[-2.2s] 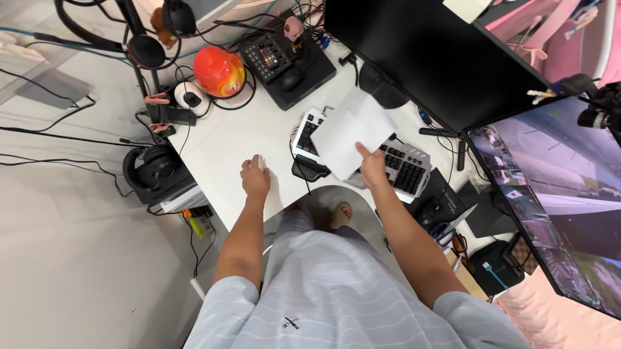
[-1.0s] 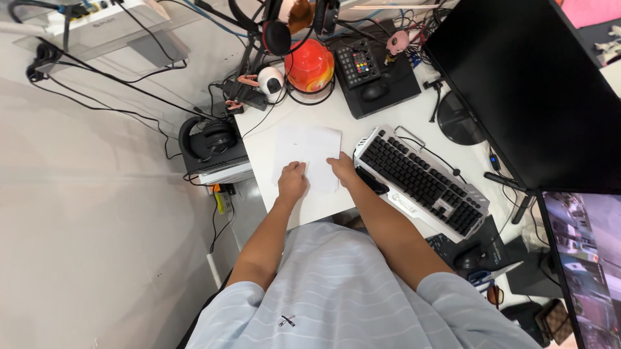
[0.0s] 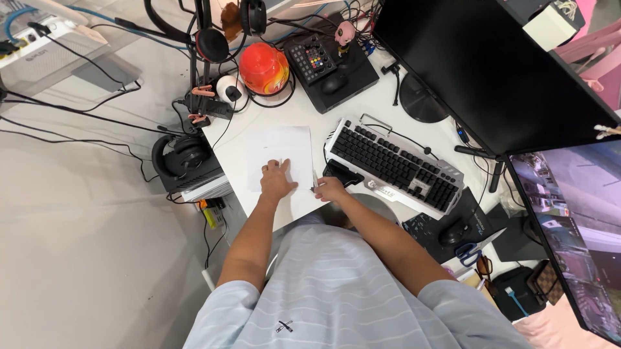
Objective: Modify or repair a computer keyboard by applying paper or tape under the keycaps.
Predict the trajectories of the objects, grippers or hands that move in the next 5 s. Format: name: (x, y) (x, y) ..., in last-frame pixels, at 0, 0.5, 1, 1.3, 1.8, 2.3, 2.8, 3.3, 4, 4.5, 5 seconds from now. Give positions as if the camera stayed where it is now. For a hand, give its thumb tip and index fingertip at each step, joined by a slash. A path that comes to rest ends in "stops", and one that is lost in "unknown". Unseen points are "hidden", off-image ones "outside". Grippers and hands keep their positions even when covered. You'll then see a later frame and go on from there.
white paper sheets: (278, 158) (277, 152) (275, 155) (283, 155) (282, 153) (277, 156) (276, 155) (282, 141) stops
small metal clipper: (314, 185) (307, 178) (303, 178) (303, 176) (303, 174) stops
left hand: (295, 183)/(286, 159) (294, 181)/(289, 160) (296, 170)/(291, 160) (309, 180)/(295, 163) (295, 185)/(261, 165) (285, 198)/(254, 172) (282, 195)/(263, 176) (331, 164)/(331, 150) (406, 190)/(416, 179) (434, 169)/(439, 160) (471, 209)/(478, 208)
right hand: (315, 189)/(315, 184) (311, 181)/(310, 174) (305, 182)/(306, 178) (306, 185)/(303, 184) (323, 165)/(323, 146) (317, 163)/(316, 148) (313, 171)/(313, 148) (359, 158)/(364, 139) (460, 222)/(471, 217) (463, 261)/(471, 261) (473, 309)/(483, 310)

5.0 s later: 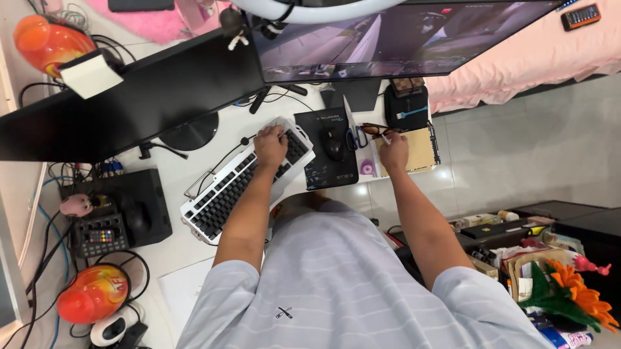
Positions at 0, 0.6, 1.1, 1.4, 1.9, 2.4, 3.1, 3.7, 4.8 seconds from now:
small blue brush: (410, 112) (415, 111) (394, 114) (314, 126) (236, 161) (208, 154) (175, 189) (157, 215) (148, 219)
left hand: (284, 136)/(284, 129) (313, 129)/(314, 122) (322, 131)/(321, 122) (313, 128)/(308, 116) (236, 168)/(233, 161) (210, 227)/(182, 231) (221, 232)/(179, 243) (222, 231)/(181, 250) (224, 232)/(183, 253)
right hand: (385, 144)/(388, 136) (407, 122)/(409, 113) (394, 119)/(398, 114) (321, 128)/(320, 121) (243, 152)/(241, 150) (218, 147)/(218, 146) (179, 177)/(179, 176) (156, 205)/(156, 205) (149, 208)/(150, 207)

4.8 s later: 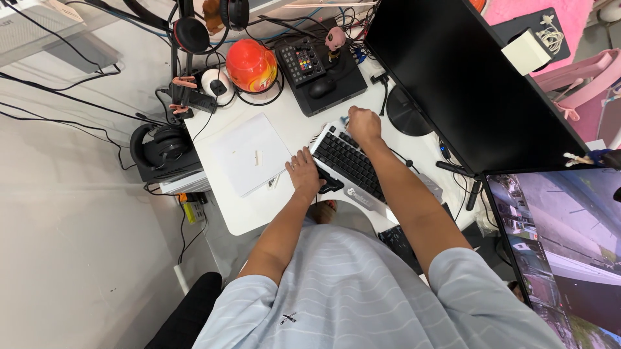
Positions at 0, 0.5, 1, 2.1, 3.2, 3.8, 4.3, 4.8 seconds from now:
small blue brush: (345, 120) (343, 114) (331, 128) (352, 146) (376, 171) (410, 184) (403, 188) (405, 176)
left hand: (325, 185)/(303, 148) (325, 183)/(303, 149) (325, 183)/(305, 149) (305, 176)/(305, 176) (323, 183)/(324, 182) (344, 187)/(347, 187) (339, 181)/(345, 179) (338, 180)/(342, 175)
right hand: (350, 116)/(350, 117) (350, 116)/(348, 116) (341, 134)/(340, 134) (362, 157)/(357, 149) (380, 180)/(376, 173) (413, 196)/(412, 193) (407, 192)/(408, 190) (415, 182)/(414, 181)

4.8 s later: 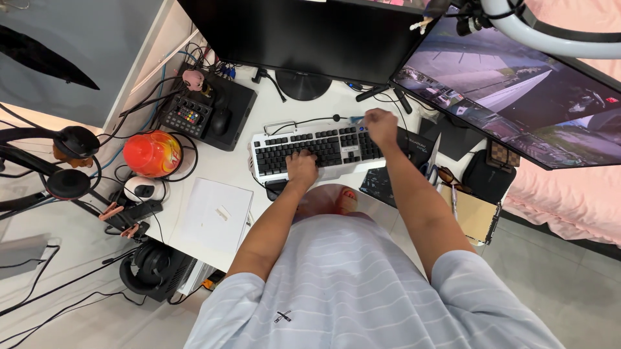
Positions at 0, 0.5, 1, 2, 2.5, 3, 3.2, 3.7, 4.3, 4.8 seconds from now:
small blue brush: (357, 119) (373, 117) (378, 121) (370, 130) (382, 127) (369, 132) (354, 133) (327, 133) hidden hidden
left hand: (314, 168)/(314, 162) (314, 183)/(314, 179) (329, 190)/(323, 184) (334, 191)/(325, 181) (334, 192)/(325, 184) (332, 192)/(326, 184) (332, 191)/(324, 184) (329, 192)/(322, 178) (303, 192)/(296, 175) (294, 199)/(284, 181)
right hand: (367, 117)/(366, 117) (380, 113)/(378, 112) (381, 116)/(382, 116) (380, 127)/(379, 128) (385, 120)/(384, 120) (379, 134)/(375, 132) (361, 135)/(360, 135) (335, 137)/(329, 135) (281, 137)/(280, 138) (254, 139)/(255, 139)

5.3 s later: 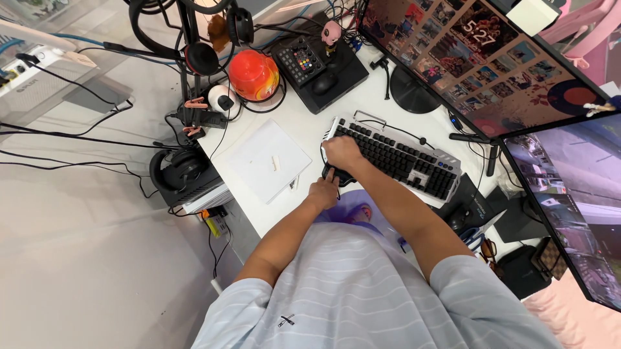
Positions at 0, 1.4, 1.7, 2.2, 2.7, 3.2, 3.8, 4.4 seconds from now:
small blue brush: hidden (337, 158) (336, 162) (351, 171) (373, 185) (393, 199) (424, 201) (422, 166)
left hand: (332, 198)/(338, 176) (325, 203)/(335, 175) (326, 204)/(333, 176) (327, 205)/(342, 177) (342, 198)/(340, 178) (367, 206)/(370, 194) (381, 215)/(384, 205) (374, 215)/(382, 199)
right hand: (330, 150)/(328, 149) (342, 162)/(343, 163) (343, 168)/(344, 169) (358, 177)/(358, 177) (379, 192)/(379, 192) (397, 207)/(397, 207) (429, 211)/(429, 210) (426, 167)/(426, 166)

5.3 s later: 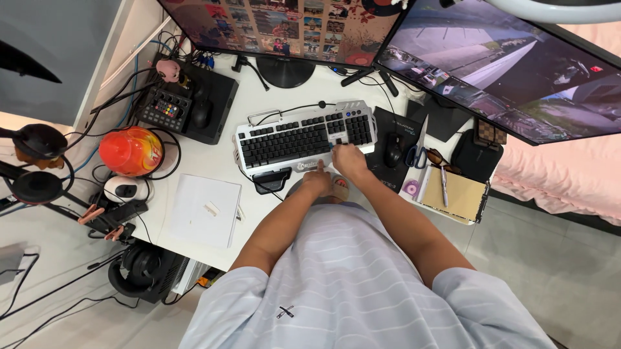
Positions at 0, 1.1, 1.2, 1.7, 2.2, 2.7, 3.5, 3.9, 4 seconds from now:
small blue brush: (337, 143) (339, 139) (338, 136) (337, 139) (337, 139) (344, 137) (354, 134) (351, 124) (350, 120)
right hand: (335, 152)/(335, 154) (349, 142)/(344, 141) (349, 137)/(342, 133) (347, 138)/(340, 136) (348, 136)/(341, 132) (354, 134)/(350, 134) (362, 137)/(360, 137) (358, 127)/(357, 127) (358, 123)/(357, 123)

